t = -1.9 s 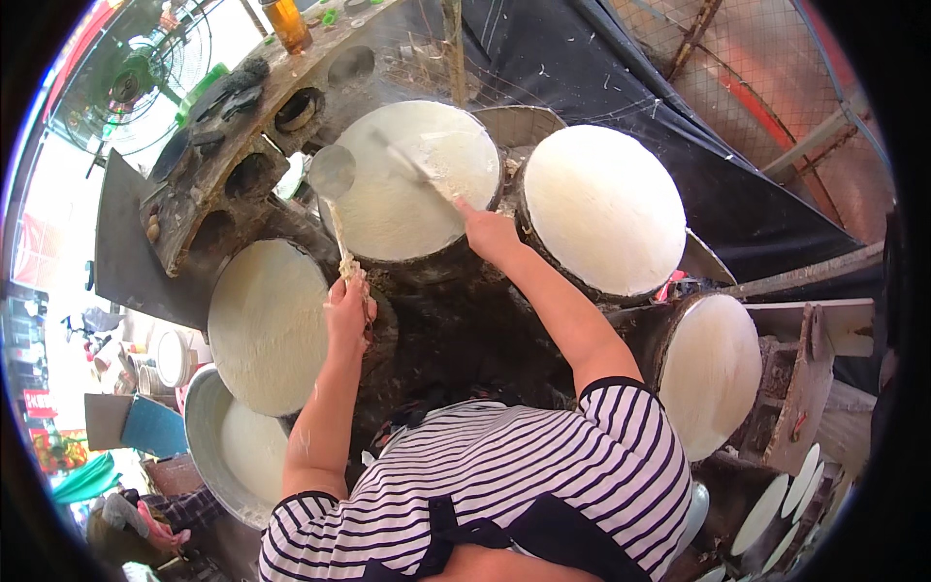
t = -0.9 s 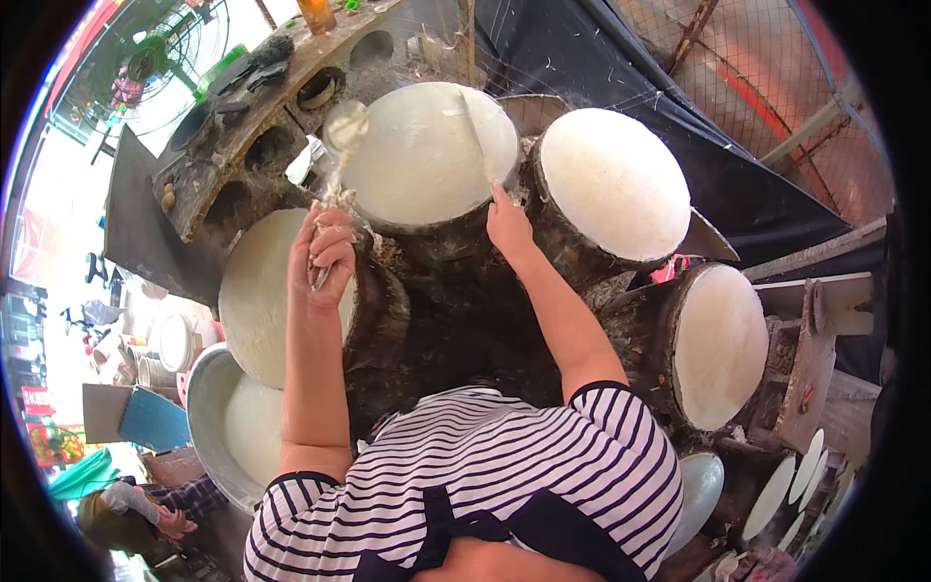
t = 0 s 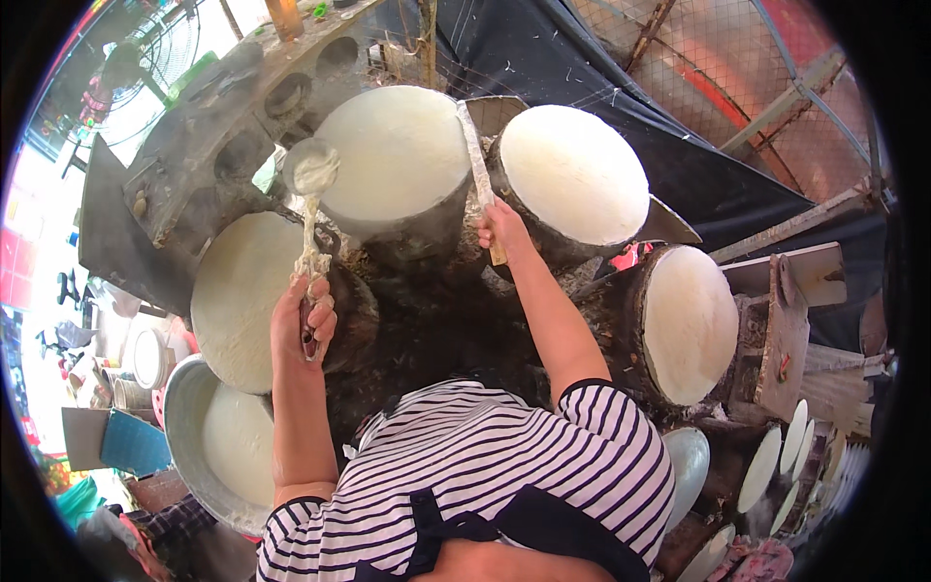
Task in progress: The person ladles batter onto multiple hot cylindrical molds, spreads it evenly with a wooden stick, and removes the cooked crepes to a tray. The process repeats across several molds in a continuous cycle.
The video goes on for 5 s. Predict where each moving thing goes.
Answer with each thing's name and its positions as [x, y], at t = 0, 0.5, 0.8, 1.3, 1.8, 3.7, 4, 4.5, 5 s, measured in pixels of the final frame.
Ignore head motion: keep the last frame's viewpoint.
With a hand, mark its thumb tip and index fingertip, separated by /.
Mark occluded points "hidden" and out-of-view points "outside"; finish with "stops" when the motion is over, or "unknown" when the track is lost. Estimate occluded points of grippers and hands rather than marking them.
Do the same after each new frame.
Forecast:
batter-coated metal ladle: [310, 218] [317, 219] [318, 222] [321, 230] [226, 276] [255, 492] [265, 485] [263, 457] [260, 496]
long flat wooden-handled spreading stick: [480, 175] [488, 170] [481, 169] [466, 182] [359, 240] hidden hidden hidden [275, 513]
thin round crepe: [689, 324] [689, 324] [689, 324] [689, 324] [689, 324] [668, 552] outside outside outside
left hand: [301, 276]/[308, 282] [311, 281]/[321, 283] [311, 284]/[320, 286] [312, 287]/[322, 293] [221, 386]/[236, 386] [263, 482]/[268, 475] [269, 478]/[274, 472] [241, 470]/[244, 469] [268, 512]/[275, 501]
right hand: [487, 208]/[480, 196] [495, 227]/[504, 204] [486, 220]/[491, 202] [478, 239]/[482, 216] [382, 295]/[384, 264] outside outside outside [355, 517]/[359, 515]

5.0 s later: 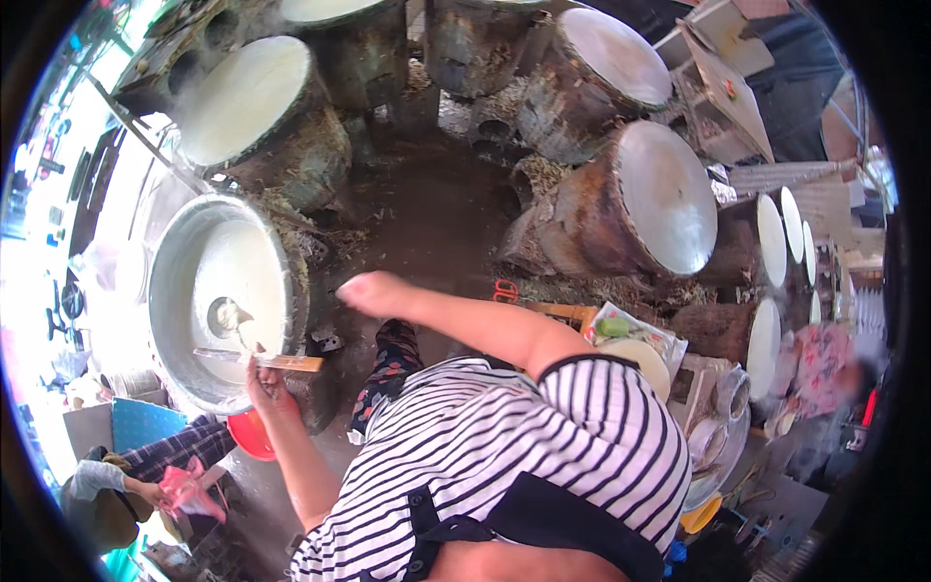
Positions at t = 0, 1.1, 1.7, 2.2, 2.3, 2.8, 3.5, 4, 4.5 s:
batter-coated metal ladle: [239, 336] [245, 307] [96, 328] [198, 352] [186, 335] [377, 51] [721, 219] [700, 230] [701, 198]
long flat wooden-handled spreading stick: [259, 359] [245, 272] [112, 213] [165, 203] [191, 174] [528, 113] [658, 308] [651, 273] [678, 269]
left hand: [249, 356]/[258, 344] [263, 306]/[268, 309] [132, 352]/[142, 348] [218, 368]/[224, 372] [208, 366]/[213, 372] [313, 125]/[321, 134] [696, 211]/[689, 212] [662, 215]/[674, 208] [657, 191]/[675, 180]
right hand: [348, 295]/[354, 303] [274, 244]/[279, 245] [164, 149]/[150, 160] [249, 201]/[237, 199] [267, 210]/[260, 211] [518, 181]/[514, 179] [615, 319]/[610, 316] [614, 271]/[624, 273] [635, 264]/[644, 270]

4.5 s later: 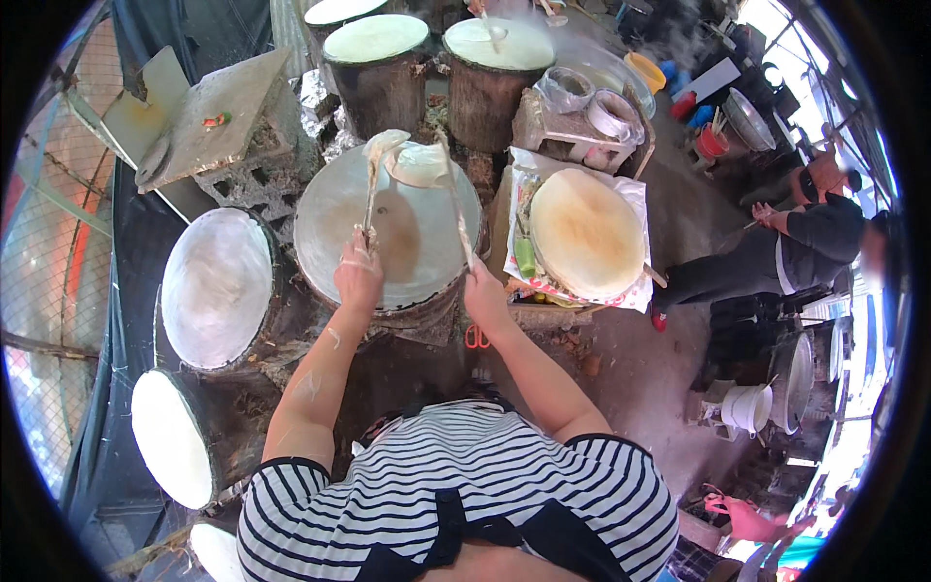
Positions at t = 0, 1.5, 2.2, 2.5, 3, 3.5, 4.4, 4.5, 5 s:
batter-coated metal ladle: [372, 189] [320, 213] [300, 236] [301, 250] [296, 265] [279, 282] [273, 322] [271, 319] [249, 334]
long flat wooden-handled spreading stick: [460, 215] [413, 204] [379, 222] [399, 189] [386, 199] [376, 213] [414, 255] [391, 253] [349, 326]
left hand: [376, 251]/[357, 227] [348, 268]/[348, 265] [343, 287]/[343, 287] [347, 295]/[347, 297] [343, 309]/[345, 311] [327, 320]/[330, 325] [316, 363]/[321, 367] [312, 365]/[317, 370] [285, 386]/[289, 388]
right hand: [466, 275]/[467, 258] [430, 254]/[429, 238] [416, 257]/[410, 240] [427, 222]/[419, 209] [426, 220]/[415, 212] [427, 215]/[412, 211] [478, 277]/[478, 272] [435, 309]/[436, 313] [355, 358]/[347, 373]

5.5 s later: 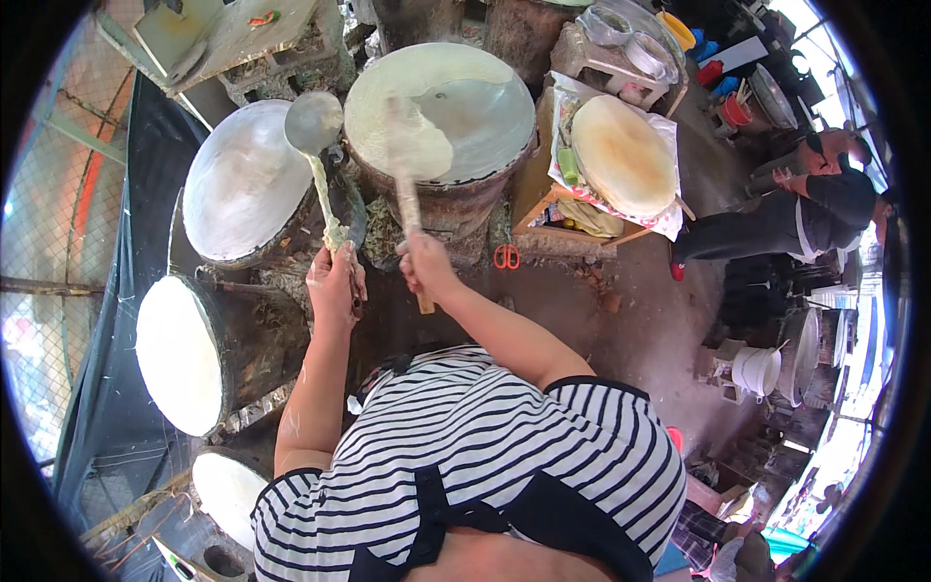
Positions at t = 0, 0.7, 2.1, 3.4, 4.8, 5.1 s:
batter-coated metal ladle: [320, 182] [365, 163] [415, 144] [398, 132] [392, 155] [379, 157]
long flat wooden-handled spreading stick: [407, 201] [464, 188] [506, 149] [528, 118] [473, 124] [463, 119]
left hand: [347, 244]/[349, 251] [391, 228]/[393, 234] [450, 206]/[454, 216] [429, 191]/[432, 198] [418, 206]/[424, 216] [408, 210]/[414, 219]
right hand: [418, 231]/[407, 252] [475, 220]/[467, 247] [532, 181]/[534, 191] [533, 154]/[532, 133] [511, 169]/[506, 144] [498, 156]/[488, 134]

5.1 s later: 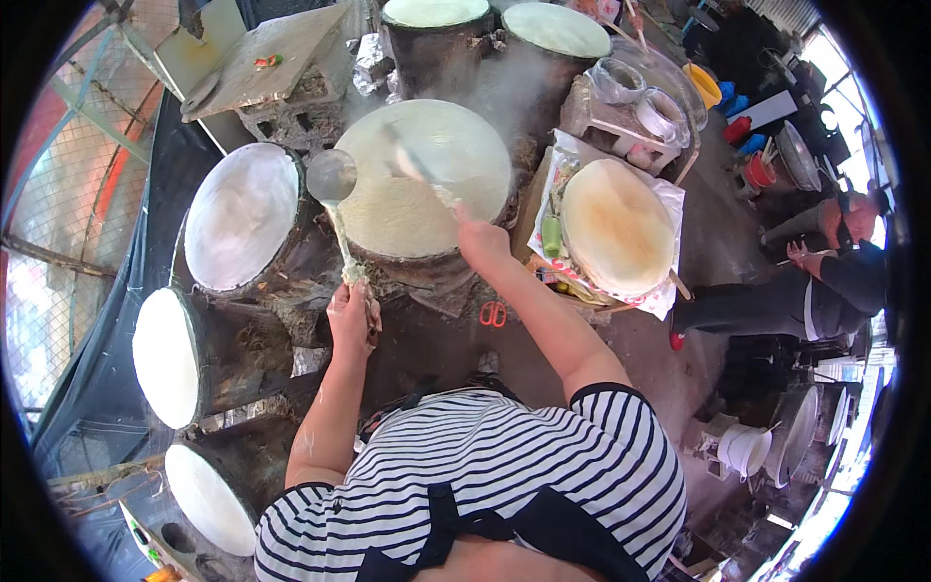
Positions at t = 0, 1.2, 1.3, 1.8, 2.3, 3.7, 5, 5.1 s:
batter-coated metal ladle: [339, 228] [307, 204] [304, 200] [259, 273] [205, 425] [178, 445] [401, 421] [407, 436]
long flat wooden-handled spreading stick: [436, 188] [425, 224] [459, 193] [420, 224] [221, 441] [220, 459] [466, 448] [474, 456]
thin round crepe: [166, 358] [166, 358] [166, 358] [166, 358] [166, 358] [127, 241] [625, 235] [625, 235]
left hand: [361, 281]/[366, 290] [282, 250]/[284, 264] [282, 253]/[286, 268] [268, 330]/[283, 326] [235, 441]/[243, 426] [210, 471]/[210, 457] [435, 484]/[438, 467] [445, 485]/[444, 466]
right hand: [468, 228]/[461, 204] [462, 265]/[461, 243] [479, 246]/[478, 226] [476, 257]/[473, 239] [281, 431]/[260, 410] [107, 199]/[112, 197] [662, 274]/[663, 288] [658, 270]/[658, 285]

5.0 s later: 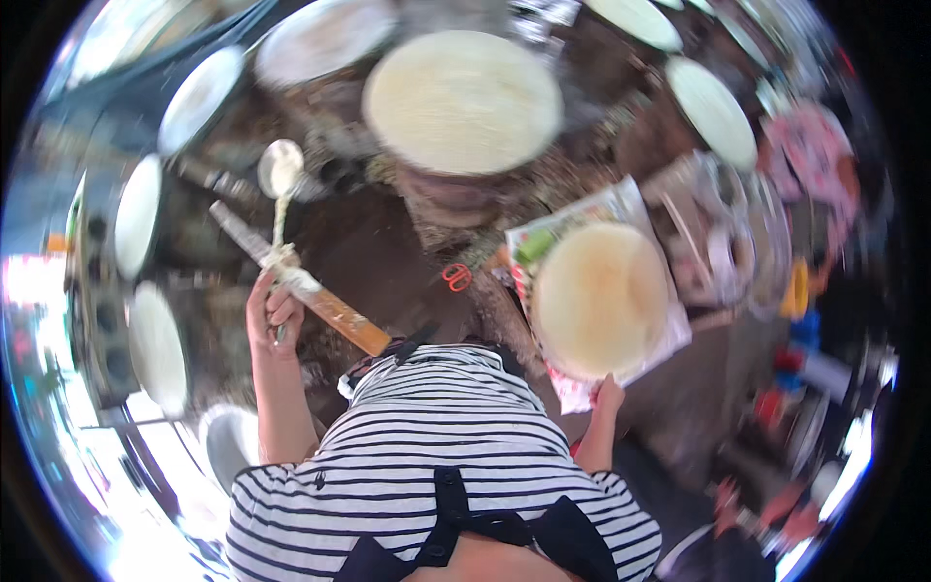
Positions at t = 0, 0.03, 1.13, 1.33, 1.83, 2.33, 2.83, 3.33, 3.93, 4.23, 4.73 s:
batter-coated metal ladle: [279, 221] [275, 235] [259, 456] [259, 451] [255, 432] [257, 430] [255, 429] [258, 444] [297, 465] [301, 460] [268, 454]
long flat wooden-handled spreading stick: [298, 281] [299, 294] [287, 462] [284, 458] [271, 441] [273, 438] [272, 436] [284, 434] [257, 423] [260, 426] [244, 422]
left hand: [258, 280]/[271, 272] [264, 290]/[277, 279] [277, 473]/[275, 460] [276, 473]/[271, 459] [263, 450]/[260, 437] [264, 447]/[263, 434] [264, 447]/[261, 434] [282, 451]/[280, 445] [300, 452]/[304, 446] [302, 443]/[308, 440] [276, 452]/[278, 451]
right hand: [605, 362]/[594, 374] [605, 357]/[594, 368] [331, 244]/[334, 246] [333, 196]/[335, 198] [361, 155]/[357, 159] [367, 155]/[362, 158] [365, 152]/[362, 157] [273, 278]/[279, 286] [254, 399]/[254, 395] [248, 398]/[250, 395] [236, 392]/[237, 387]

